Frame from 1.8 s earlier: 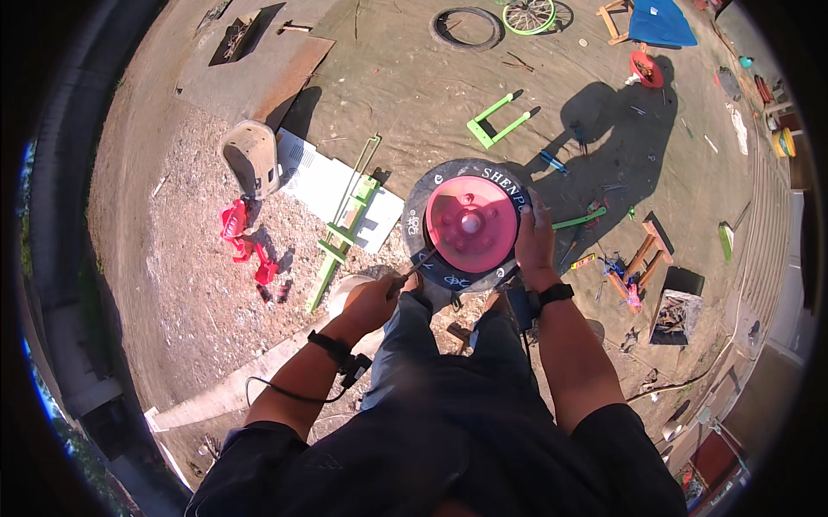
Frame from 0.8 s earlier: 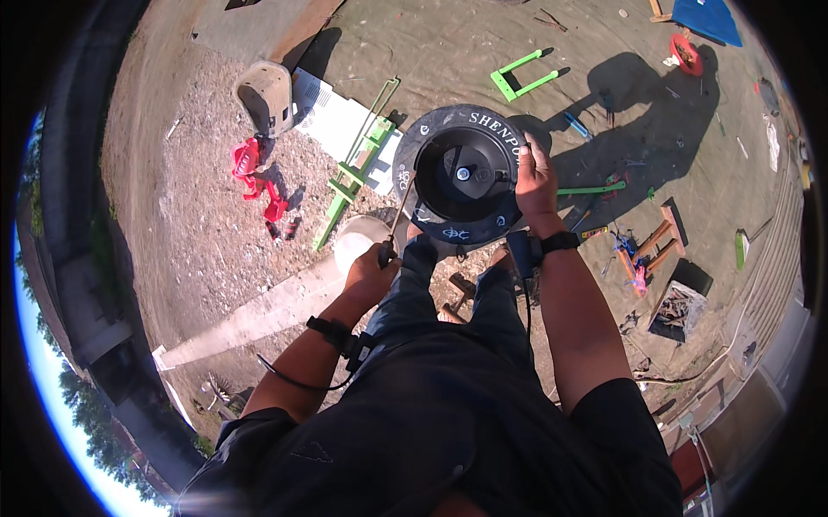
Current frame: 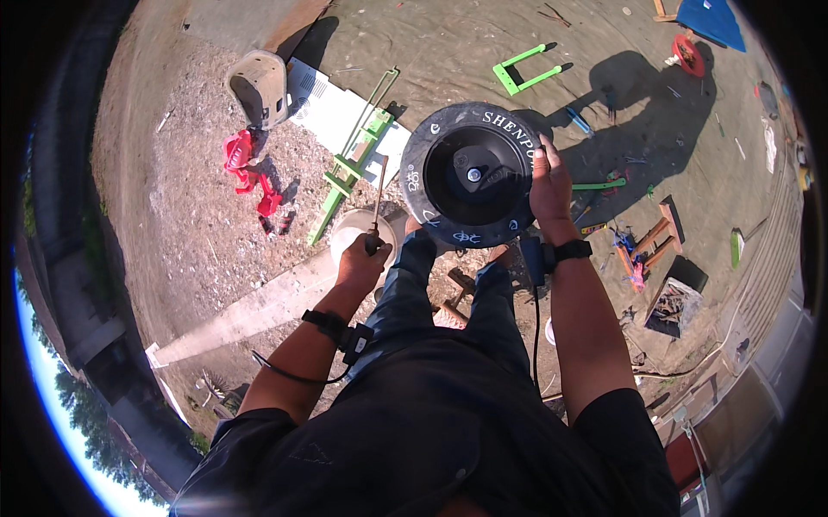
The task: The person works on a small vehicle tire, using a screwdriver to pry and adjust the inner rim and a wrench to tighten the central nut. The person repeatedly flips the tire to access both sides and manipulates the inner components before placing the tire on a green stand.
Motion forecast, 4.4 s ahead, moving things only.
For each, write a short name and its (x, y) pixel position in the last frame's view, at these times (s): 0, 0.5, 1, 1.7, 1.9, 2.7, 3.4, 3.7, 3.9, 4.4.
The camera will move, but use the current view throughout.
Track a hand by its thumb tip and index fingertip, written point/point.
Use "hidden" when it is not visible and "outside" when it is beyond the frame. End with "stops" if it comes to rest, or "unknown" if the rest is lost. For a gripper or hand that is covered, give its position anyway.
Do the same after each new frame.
black-handled screwdriver: (378, 213) (374, 213) (380, 186) (369, 185) (365, 186) (408, 297) (417, 326) (406, 329) (409, 305) (476, 261)
left hand: (389, 245)/(379, 244) (389, 243)/(383, 242) (406, 213)/(406, 207) (398, 213)/(398, 208) (394, 213)/(395, 208) (383, 324)/(378, 313) (398, 363)/(397, 358) (384, 360)/(383, 355) (391, 332)/(385, 326) (462, 270)/(459, 265)
right hand: (538, 151)/(539, 137) (536, 155)/(539, 139) (537, 158)/(542, 143) (516, 327)/(524, 318) (512, 343)/(517, 336) (502, 363)/(508, 357) (516, 401)/(517, 400) (492, 408)/(494, 409) (498, 377)/(497, 377) (544, 287)/(544, 285)

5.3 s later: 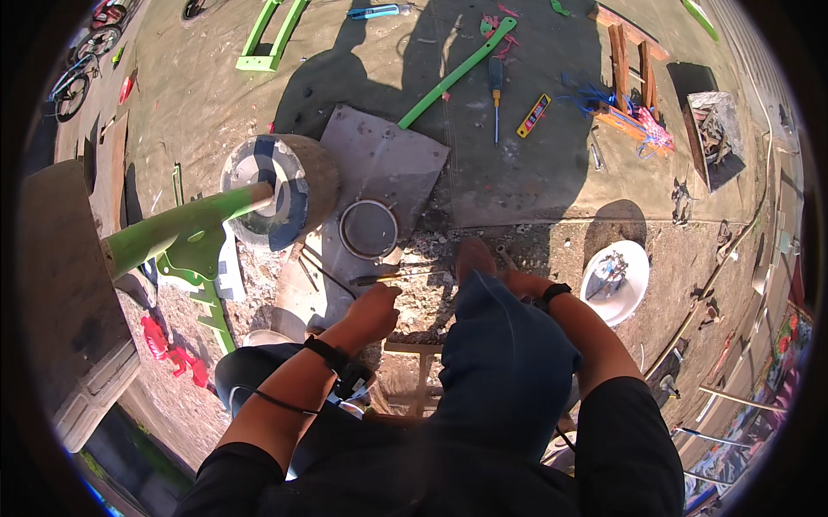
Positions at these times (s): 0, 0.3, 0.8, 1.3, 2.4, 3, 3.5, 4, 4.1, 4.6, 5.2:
left hand: (393, 313)/(398, 292) (444, 308)/(449, 290) (467, 301)/(471, 294) (464, 295)/(469, 288) (470, 328)/(470, 319) (456, 335)/(449, 329) (446, 348)/(439, 340) (389, 321)/(385, 317) (325, 337)/(324, 330) (221, 384)/(227, 379) (274, 355)/(284, 344)
right hand: (494, 288)/(492, 283) (490, 293)/(482, 285) (484, 300)/(475, 290) (481, 292)/(475, 285) (501, 306)/(510, 293) (526, 341)/(526, 340) (528, 338)/(530, 335) (568, 279)/(570, 271) (579, 246)/(579, 239) (344, 315)/(349, 285) (304, 311)/(308, 298)

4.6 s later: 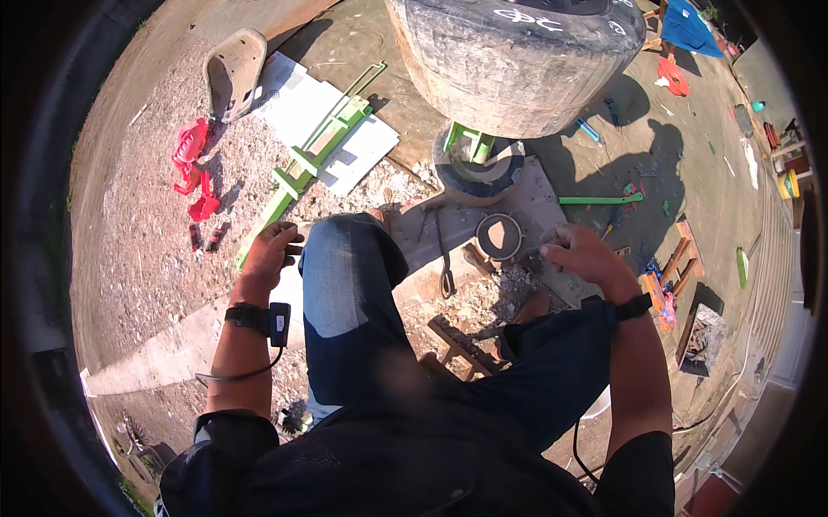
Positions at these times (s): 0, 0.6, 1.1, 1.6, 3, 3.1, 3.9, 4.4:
left hand: (295, 227)/(300, 229) (339, 255)/(347, 255) (357, 247)/(363, 241) (358, 277)/(365, 271) (358, 313)/(364, 318) (358, 312)/(364, 317) (324, 289)/(330, 296) (324, 82)/(340, 93)
right hand: (545, 254)/(544, 244) (397, 247)/(398, 243) (377, 236)/(381, 241) (374, 262)/(377, 254) (404, 302)/(411, 293) (404, 304)/(410, 295) (424, 262)/(435, 265) (627, 126)/(632, 111)

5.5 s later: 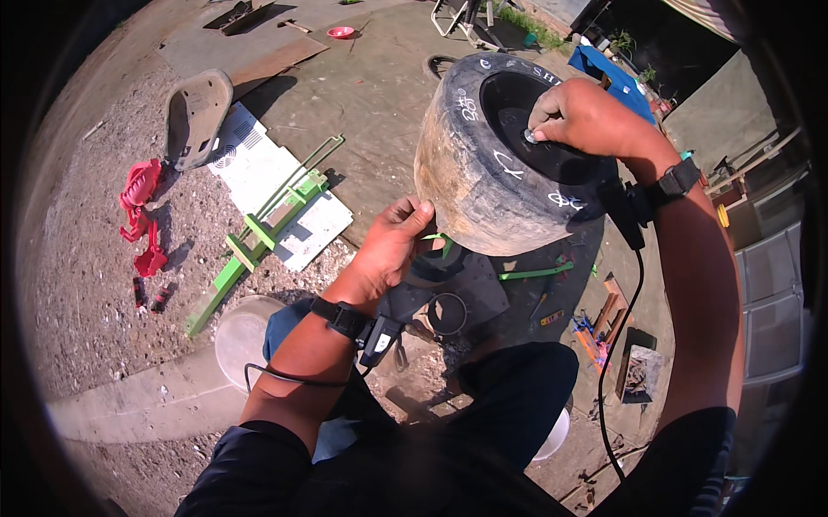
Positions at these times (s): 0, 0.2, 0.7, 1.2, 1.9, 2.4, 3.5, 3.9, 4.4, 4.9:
left hand: (426, 203)/(438, 208) (437, 216)/(443, 218) (435, 219)/(443, 218) (432, 217)/(441, 220) (400, 195)/(426, 214) (389, 191)/(417, 215) (385, 235)/(379, 249) (376, 273)/(364, 281) (380, 291)/(369, 294) (402, 336)/(391, 337)
right hand: (542, 136)/(540, 127) (541, 138)/(538, 128) (547, 133)/(543, 128) (564, 120)/(561, 113) (624, 195)/(624, 183) (613, 275)/(612, 266) (548, 399)/(549, 395) (534, 398)/(532, 397) (512, 406)/(511, 404) (493, 414)/(489, 414)

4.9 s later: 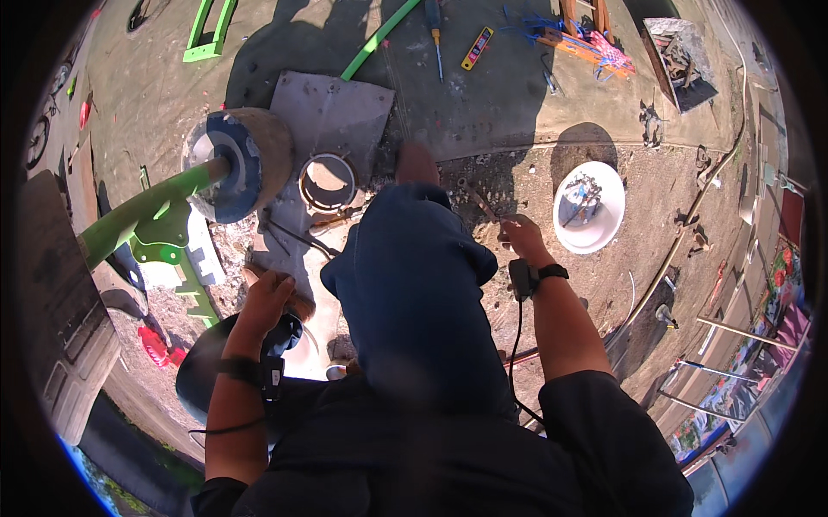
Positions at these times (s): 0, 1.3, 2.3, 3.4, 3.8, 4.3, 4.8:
black SHENPOWER wheel: (62, 310) (62, 310) (42, 301) (42, 290) (42, 283) (41, 284) (58, 288)
rusty offset ring wrench: (483, 204) (540, 107) (34, 293) (33, 251) (32, 267) (43, 331) (31, 253)
left hand: (288, 281)/(289, 283) (309, 288)/(302, 264) unknown
right hand: (502, 220)/(502, 218) (541, 107)/(537, 94) unknown

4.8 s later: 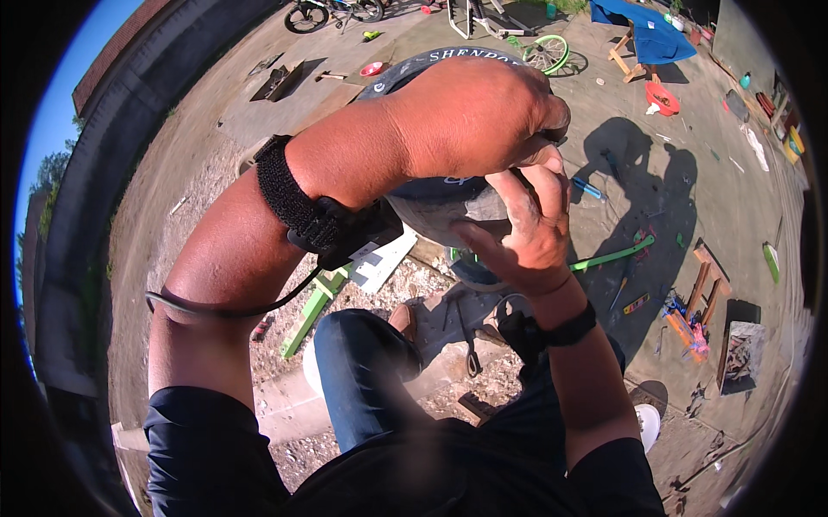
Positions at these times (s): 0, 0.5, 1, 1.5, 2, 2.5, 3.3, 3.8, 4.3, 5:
black SHENPOWER wheel: (459, 162) (445, 147) (456, 146) (466, 141) (467, 157) (449, 139) (477, 202) (458, 153) (465, 151) (469, 149)
rusty offset ring wrench: (446, 109) (454, 88) (402, 113) (451, 149) (423, 113) (407, 94) (433, 91) (450, 90) (405, 130) (404, 131)
left hand: (546, 148)/(548, 125) (486, 37)/(476, 31) (345, 101)/(346, 98) (441, 217)/(471, 192) (561, 66)/(545, 52) (373, 70)/(369, 75) (545, 159)/(541, 137) (440, 27)/(443, 27) (340, 135)/(351, 124) (359, 160)/(360, 137)
right hand: (469, 220)/(495, 168) (456, 232)/(491, 177) (470, 228)/(502, 177) (469, 223)/(503, 175) (479, 214)/(502, 161) (483, 223)/(507, 172) (472, 227)/(505, 170) (472, 232)/(503, 179) (477, 236)/(515, 182) (479, 232)/(514, 177)

